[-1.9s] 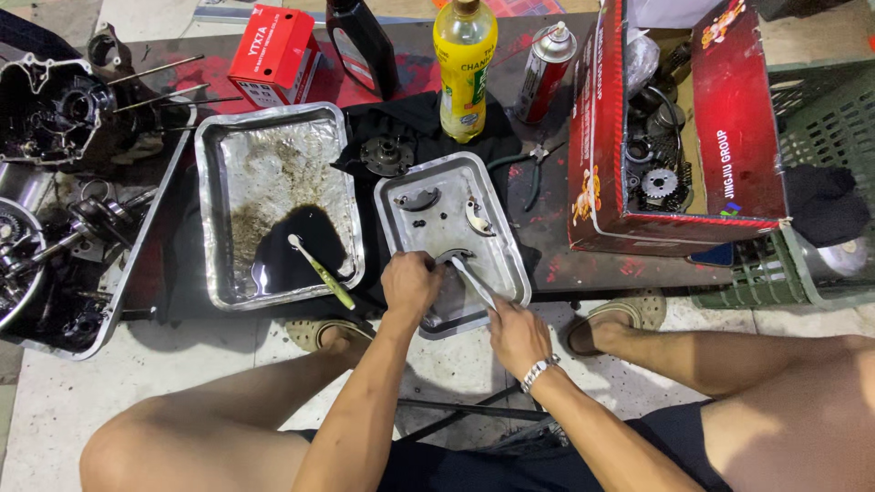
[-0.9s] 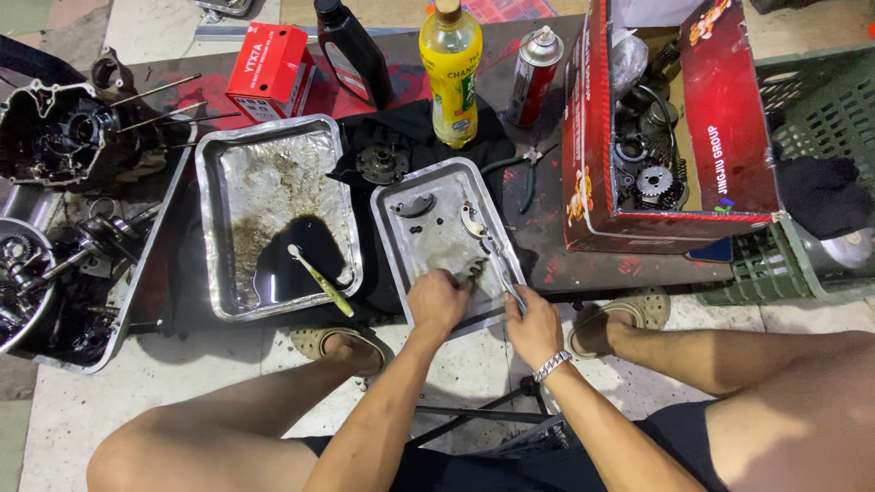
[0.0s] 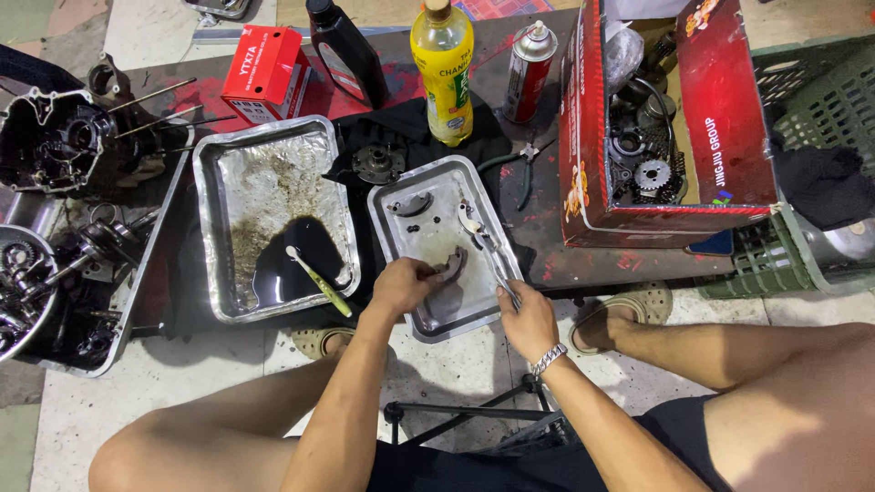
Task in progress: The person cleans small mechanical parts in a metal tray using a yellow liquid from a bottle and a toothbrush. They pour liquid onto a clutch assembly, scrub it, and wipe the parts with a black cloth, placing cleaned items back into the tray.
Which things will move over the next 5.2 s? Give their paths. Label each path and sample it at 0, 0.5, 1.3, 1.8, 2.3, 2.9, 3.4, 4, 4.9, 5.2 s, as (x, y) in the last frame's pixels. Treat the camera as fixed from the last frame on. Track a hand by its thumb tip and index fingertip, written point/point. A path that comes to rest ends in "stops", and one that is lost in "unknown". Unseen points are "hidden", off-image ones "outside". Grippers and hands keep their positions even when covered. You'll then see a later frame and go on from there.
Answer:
grey-white toothbrush: (498, 269) (495, 268) (494, 267) (490, 267) (488, 269) (479, 265) stops
curved metal clutch shoe: (451, 268) (449, 257) (446, 260) (426, 258) (431, 270) (360, 177) (356, 167) stops
left hand: (438, 282)/(431, 276) (440, 269)/(433, 252) (444, 265)/(435, 264) (422, 251)/(421, 264) (429, 273)/(419, 282) (374, 186)/(356, 190) (413, 232)/(410, 222) (426, 223)/(426, 209) (436, 195)/(438, 186) (421, 228)/(419, 216)
right hand: (501, 290)/(506, 284) (498, 288)/(505, 282) (496, 286)/(504, 279) (494, 285)/(501, 279) (492, 286)/(499, 279) (487, 285)/(494, 278) stops

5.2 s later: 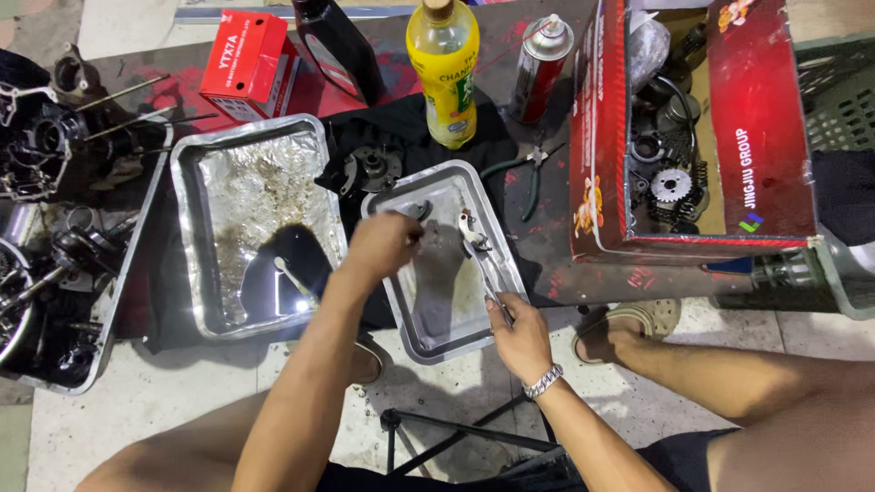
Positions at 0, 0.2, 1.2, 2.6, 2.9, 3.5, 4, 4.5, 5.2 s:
grey-white toothbrush: (485, 277) (488, 280) (483, 275) (500, 277) (500, 275) (504, 277) (501, 277) (466, 279) (470, 283)
curved metal clutch shoe: (418, 212) (418, 212) (418, 212) (440, 240) (464, 277) (466, 275) (439, 257) stops
left hand: (423, 243)/(421, 229) (420, 214)/(421, 200) (419, 152)/(420, 142) (438, 258)/(432, 231) (459, 291)/(450, 278) (455, 287)/(452, 276) (433, 270)/(425, 264) (433, 271)/(430, 264) (435, 269)/(432, 260)
right hand: (492, 303)/(495, 296) (491, 304)/(493, 299) (489, 297)/(497, 289) (498, 294)/(498, 292) (502, 298)/(504, 297) (505, 301)/(507, 298) (504, 300)/(509, 294) (478, 303)/(480, 280) (485, 311)/(483, 287)

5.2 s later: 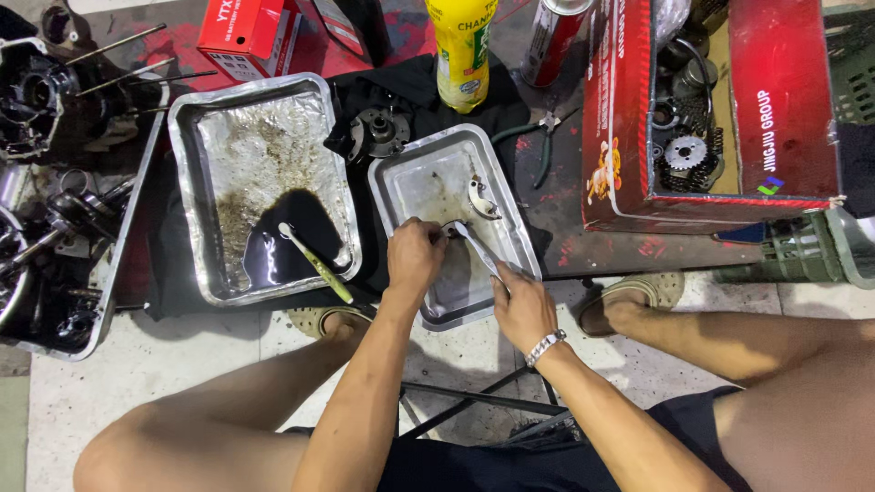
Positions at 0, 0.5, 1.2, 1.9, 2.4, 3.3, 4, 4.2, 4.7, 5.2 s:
grey-white toothbrush: (480, 251) (495, 252) (512, 253) (509, 253) (509, 253) (503, 249) (502, 253) (503, 254) (500, 251) (504, 245)
curved metal clutch shoe: (450, 230) (451, 231) (465, 240) (461, 247) (466, 248) (435, 230) (442, 211) (452, 228) (439, 201) (428, 90)
left hand: (444, 238)/(440, 229) (445, 239)/(440, 231) (454, 253)/(449, 247) (444, 254)/(441, 246) (461, 261)/(458, 248) (423, 223)/(425, 235) (430, 206)/(433, 219) (445, 233)/(436, 236) (435, 205)/(424, 207) (432, 102)/(417, 96)
right hand: (495, 279)/(493, 255) (508, 279)/(509, 262) (517, 276)/(519, 263) (515, 274)/(520, 264) (513, 276)/(519, 264) (510, 273)/(514, 262) (508, 273)/(513, 263) (509, 275)/(514, 264) (506, 274)/(513, 264) (507, 263)/(512, 257)

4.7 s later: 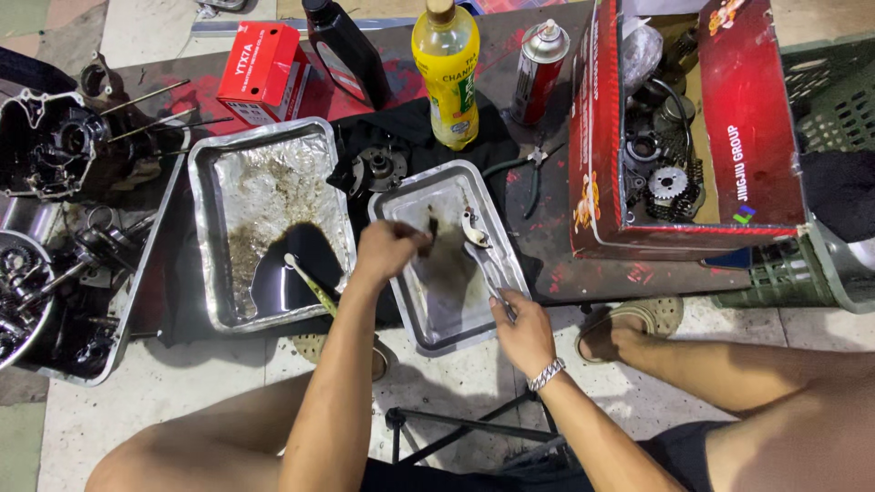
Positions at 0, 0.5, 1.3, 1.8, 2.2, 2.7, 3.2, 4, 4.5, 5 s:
grey-white toothbrush: (488, 279) (492, 273) (505, 269) stops
curved metal clutch shoe: (429, 232) (420, 132) (421, 144) stops
curved metal clutch shoe: (473, 228) (473, 228) (471, 222) (468, 224) (453, 230) (437, 232) (469, 256) (446, 254) (457, 259) (477, 269)
left hand: (426, 237)/(416, 238) (424, 143)/(410, 138) (476, 228)/(454, 229) (469, 231)/(451, 233) (445, 224)/(430, 226) (436, 235)/(417, 228) (462, 269)/(450, 262) (454, 264)/(441, 259) (457, 268)/(443, 262) (478, 280)/(461, 271)
right hand: (494, 300)/(501, 291) (494, 290)/(500, 284) (507, 287)/(509, 281) stops

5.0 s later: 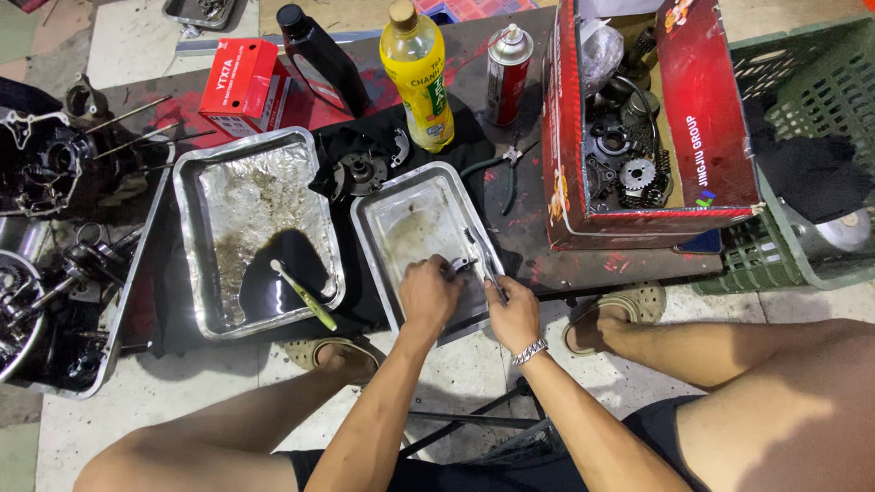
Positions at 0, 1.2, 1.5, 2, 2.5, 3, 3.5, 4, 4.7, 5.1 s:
small metal tray: (427, 253) (427, 253) (427, 253) (427, 253) (427, 253) (427, 253) (427, 253) (429, 280) stops
grey-white toothbrush: (484, 262) (486, 263) (485, 263) (485, 262) (480, 262) (475, 261) (495, 250) (501, 257) (505, 266) (504, 267)
curved metal clutch shoe: (459, 267) (418, 252) (419, 253) (431, 259) (420, 259) (380, 157) (382, 164) stops
left hand: (460, 277)/(444, 268) (417, 238)/(416, 256) (420, 237)/(419, 258) (439, 254)/(431, 263) (436, 265)/(422, 264) (391, 163)/(375, 166) (383, 216)/(363, 214) (394, 322)/(380, 316) stops
right hand: (487, 281)/(493, 279) (488, 282)/(493, 278) (489, 282)/(494, 278) (489, 280)/(495, 276) (483, 281)/(489, 275) (480, 282)/(487, 277) (499, 270)/(508, 266) (507, 287)/(514, 282) (512, 294)/(520, 289) (510, 297)/(519, 293)

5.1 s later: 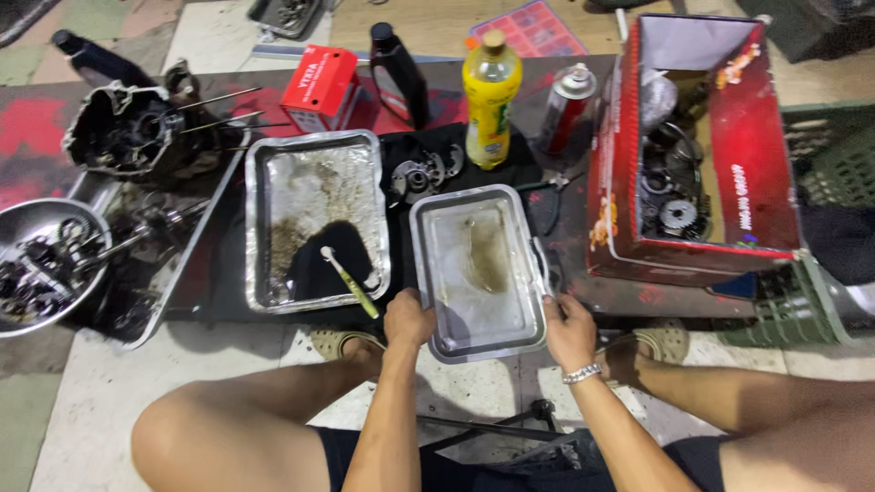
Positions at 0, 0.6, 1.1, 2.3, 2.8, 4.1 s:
small metal tray: (479, 273) (433, 252) (334, 244) (307, 235) stops
grey-white toothbrush: (544, 271) (501, 249) (396, 219) (357, 262) stops
left hand: (432, 310)/(419, 298) (384, 289)/(372, 282) (306, 299)/(293, 297) (290, 263)/(263, 262) (461, 339)/(455, 327) (432, 331)/(424, 337)
right hand: (548, 298)/(554, 297) (504, 282)/(505, 282) (396, 237)/(401, 237) (454, 262)/(460, 252) (524, 298)/(529, 293) (454, 340)/(422, 314)

